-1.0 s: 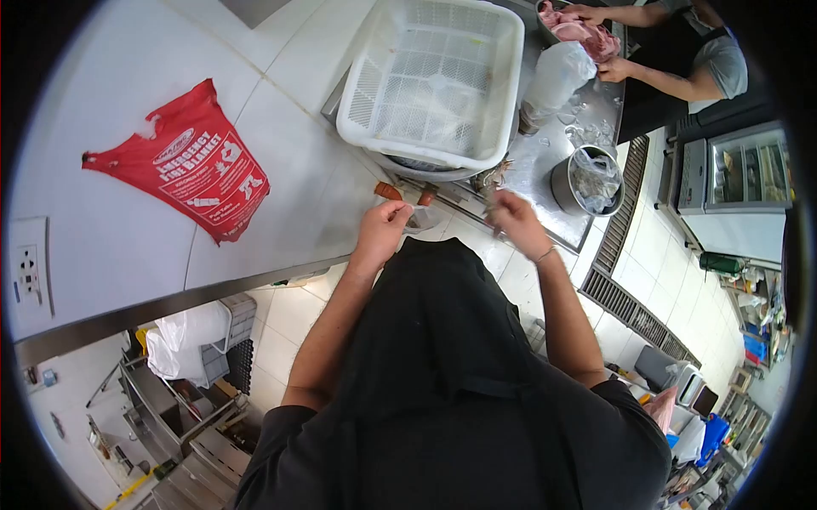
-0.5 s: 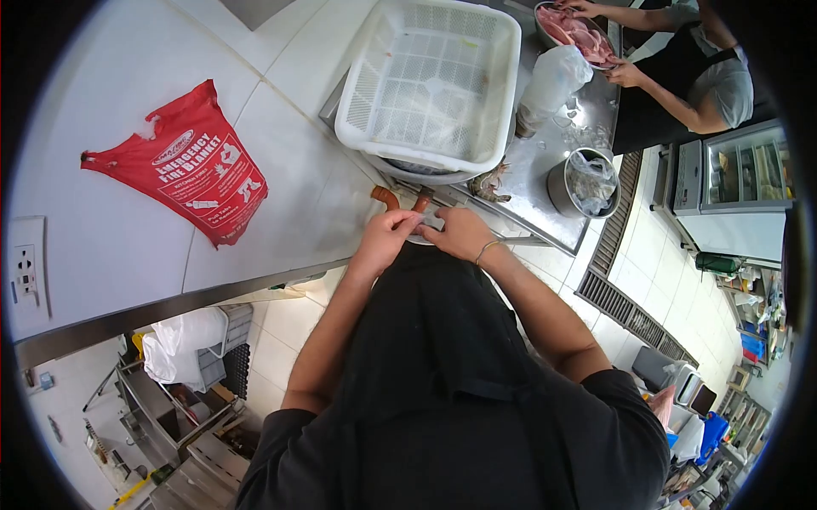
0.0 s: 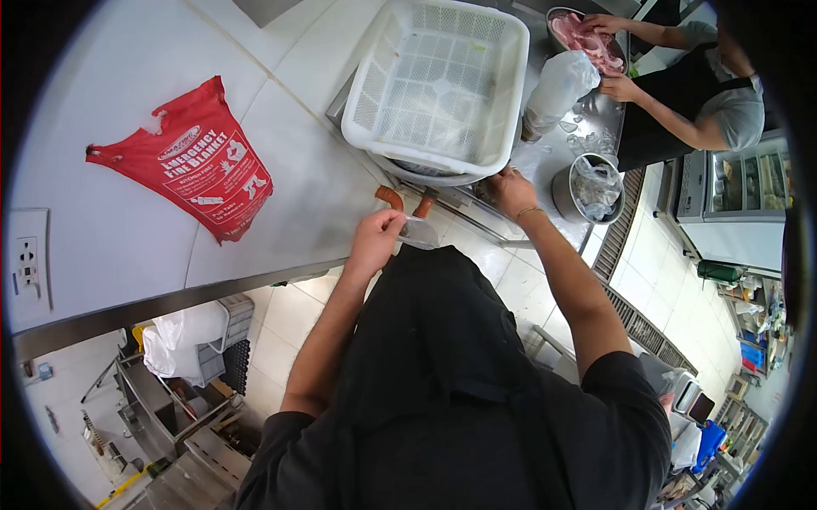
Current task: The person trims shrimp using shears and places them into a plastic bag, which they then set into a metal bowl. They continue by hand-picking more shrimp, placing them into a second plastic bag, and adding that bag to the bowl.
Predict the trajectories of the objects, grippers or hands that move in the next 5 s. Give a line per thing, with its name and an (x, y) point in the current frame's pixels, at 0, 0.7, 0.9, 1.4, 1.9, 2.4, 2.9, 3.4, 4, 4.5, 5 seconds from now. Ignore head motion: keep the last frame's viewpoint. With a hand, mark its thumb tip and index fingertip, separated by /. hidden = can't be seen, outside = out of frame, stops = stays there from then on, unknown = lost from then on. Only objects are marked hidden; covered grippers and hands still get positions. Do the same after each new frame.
small clear plastic bag: (419, 233) (439, 226) (438, 232) (427, 238) (448, 237) (462, 251) (492, 285) (551, 290) (611, 291) (630, 265) (638, 181)
bunch of raw grey shrimp: (489, 189) (471, 223) (446, 225) hidden hidden hidden hidden hidden hidden hidden hidden
curved raw grey shrimp: hidden (509, 169) (509, 169) (510, 181) (510, 193) hidden hidden hidden hidden hidden hidden
left hand: (402, 217)/(403, 219) (426, 210)/(428, 213) (433, 212)/(435, 215) (415, 225)/(416, 227) (433, 217)/(434, 219) (468, 238)/(468, 241) (503, 271)/(499, 277) (570, 282)/(565, 285) (627, 285)/(621, 284) (650, 256)/(651, 258) (664, 174)/(663, 156)
right hand: (498, 187)/(490, 175) (475, 218)/(474, 219) (445, 223)/(451, 236) (498, 165)/(501, 153) (526, 209)/(534, 202) (468, 249)/(479, 259) (512, 294)/(500, 306) (558, 304)/(566, 295) (625, 299)/(627, 299) (627, 272)/(642, 254) (628, 193)/(630, 198)

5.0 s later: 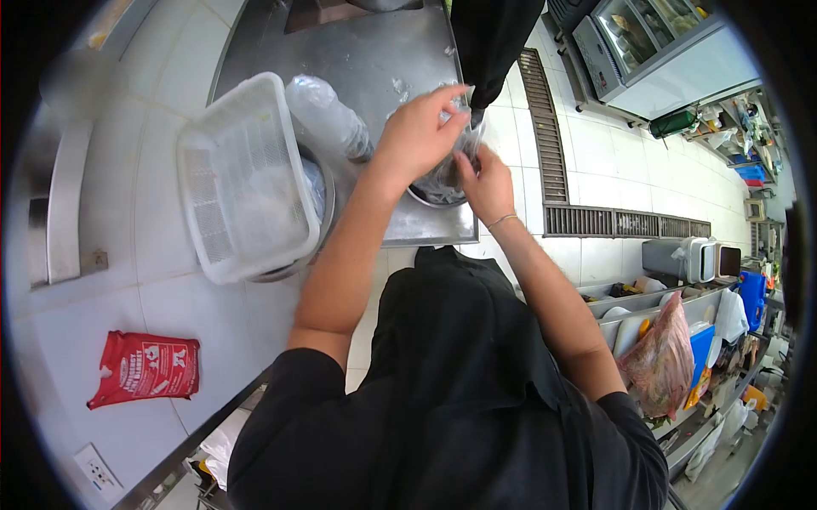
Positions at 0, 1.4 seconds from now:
small clear plastic bag: (460, 140) (528, 144)
round metal bowl with bagged shrimp: (442, 176) (537, 138)
left hand: (465, 120)/(458, 96) (514, 131)/(508, 133)
right hand: (457, 162)/(468, 160) (590, 142)/(574, 131)

